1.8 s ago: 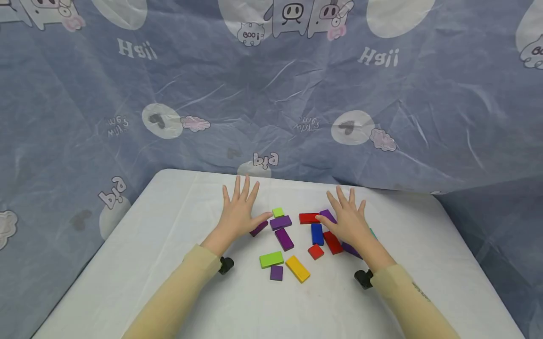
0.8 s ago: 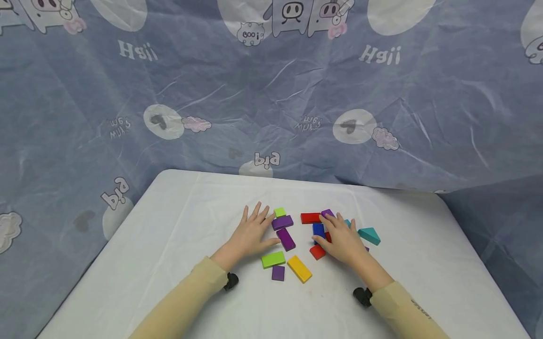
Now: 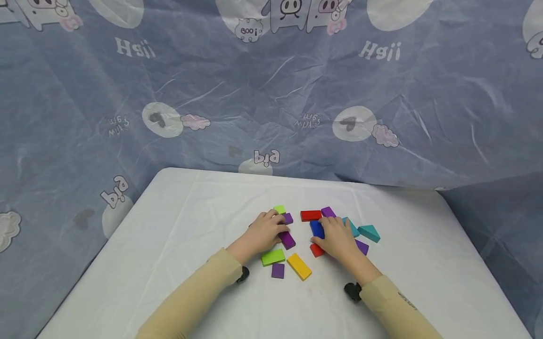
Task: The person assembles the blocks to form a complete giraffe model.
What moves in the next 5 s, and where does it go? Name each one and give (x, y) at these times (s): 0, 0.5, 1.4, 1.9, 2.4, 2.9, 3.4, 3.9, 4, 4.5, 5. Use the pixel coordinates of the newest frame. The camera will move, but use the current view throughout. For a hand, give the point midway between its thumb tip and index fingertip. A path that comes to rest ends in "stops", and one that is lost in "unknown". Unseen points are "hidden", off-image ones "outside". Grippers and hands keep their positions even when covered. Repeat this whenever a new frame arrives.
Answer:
magenta-purple rectangular block: (287, 240) (288, 247) (291, 252) stops
blue rectangular block: (318, 231) (317, 233) (315, 254) stops
muted purple rectangular block: (287, 218) (287, 218) (287, 218) (287, 218) (287, 218) (287, 218) (284, 219) (291, 233) (293, 236) (293, 242) (294, 244)
lime green rectangular block: (273, 257) (274, 261) (277, 268) stops
purple square block: (278, 270) (278, 273) (275, 282) stops
red square block: (317, 250) (319, 251) (317, 271) stops
left hand: (292, 236) (291, 249) (296, 256) (297, 257) (297, 258) (295, 245) (285, 223) (293, 236) (295, 238) (296, 243) (297, 245)
right hand: (323, 231) (325, 234) (323, 257) stops

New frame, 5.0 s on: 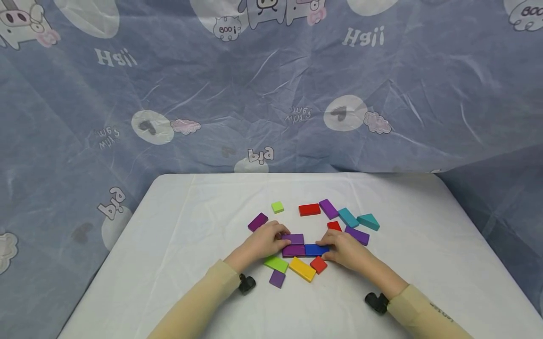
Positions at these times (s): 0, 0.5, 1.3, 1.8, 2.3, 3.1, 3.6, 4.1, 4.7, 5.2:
magenta-purple rectangular block: (294, 250) (294, 250) (293, 250) (293, 252) (294, 258) (295, 263) stops
blue rectangular block: (316, 250) (316, 250) (316, 250) (317, 251) (319, 258) (320, 263) stops
muted purple rectangular block: (293, 239) (294, 240) (293, 240) (293, 240) (294, 247) stops
red rectangular block: (334, 226) (334, 226) (334, 226) (334, 226) (334, 226) (334, 226) (334, 232) (330, 231) (320, 244) (317, 250)
lime green rectangular block: (277, 264) (277, 264) (277, 264) (277, 264) (280, 274) stops
yellow rectangular block: (302, 269) (302, 269) (302, 269) (302, 269) (304, 279) (304, 283) stops
red square block: (318, 265) (318, 265) (318, 265) (318, 265) (322, 274) (323, 279) stops
left hand: (297, 240) (299, 247) (299, 247) (300, 248) (300, 255) (301, 260) stops
right hand: (325, 251) (325, 251) (326, 248) (328, 252) (330, 260) (330, 265) (341, 234) (337, 234) (324, 245) (322, 249)

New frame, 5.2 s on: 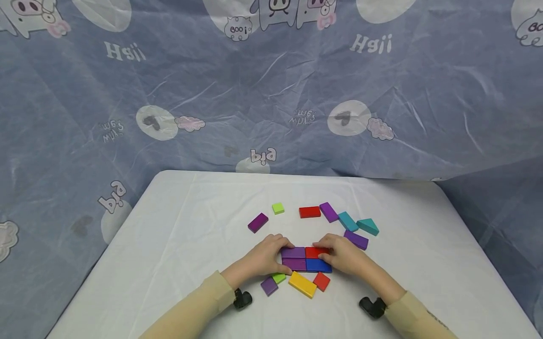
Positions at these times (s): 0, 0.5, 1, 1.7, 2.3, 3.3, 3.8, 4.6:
lime green rectangular block: (279, 278) (279, 278) (279, 278) (279, 278) (275, 273) (286, 292) (287, 286) (287, 285)
left hand: (300, 262) (300, 261) (300, 261) (289, 246) (284, 277) (296, 294) (297, 290) (281, 288)

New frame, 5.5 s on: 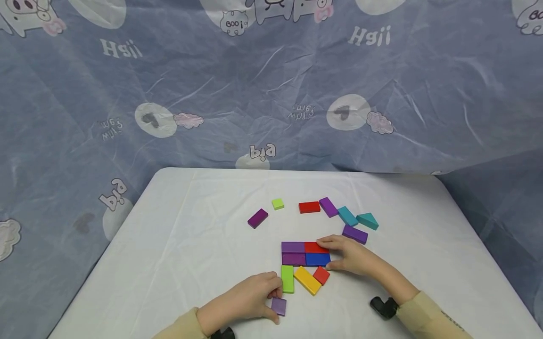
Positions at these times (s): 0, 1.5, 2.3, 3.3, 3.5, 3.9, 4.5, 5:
yellow rectangular block: (308, 281) (308, 281) (308, 281) (308, 283) (310, 283) (316, 290) (328, 289) (328, 282)
red square block: (321, 276) (321, 276) (321, 276) (321, 276) (324, 278) (331, 282) (341, 288) (343, 285)
left hand: (285, 312) (290, 265) (296, 259) unknown
right hand: (326, 256) (326, 256) (326, 256) (307, 285) (308, 287) (316, 291) (329, 292) (331, 285)

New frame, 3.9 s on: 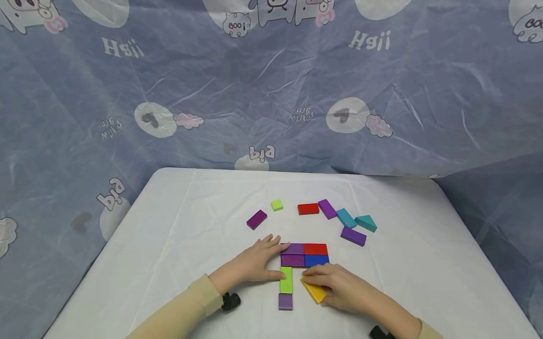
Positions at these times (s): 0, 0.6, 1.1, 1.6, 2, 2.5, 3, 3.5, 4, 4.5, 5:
yellow rectangular block: (315, 291) (327, 290) (327, 283) stops
red square block: (330, 284) (340, 290) (342, 287) (342, 287) (342, 287) (345, 284) (347, 289) (336, 311) (333, 306) stops
right hand: (315, 293) (328, 293) (330, 287) (331, 287) (332, 284) (350, 287) (352, 296) (342, 319) (340, 313) (337, 310) (343, 284)

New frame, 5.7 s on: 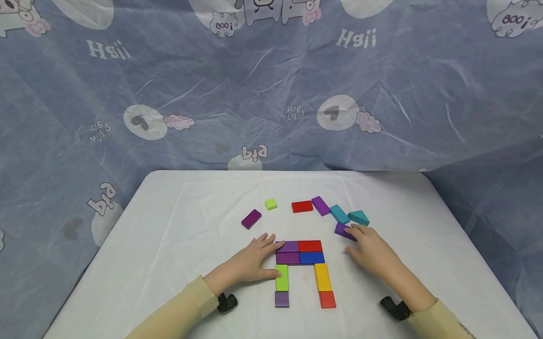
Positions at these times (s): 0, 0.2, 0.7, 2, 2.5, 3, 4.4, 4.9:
dark violet rectangular block: (345, 231) (346, 232) (337, 239) (328, 245) stops
right hand: (351, 242) (353, 240) (344, 241) (332, 247) (331, 247) (337, 225) (343, 225) (336, 223)

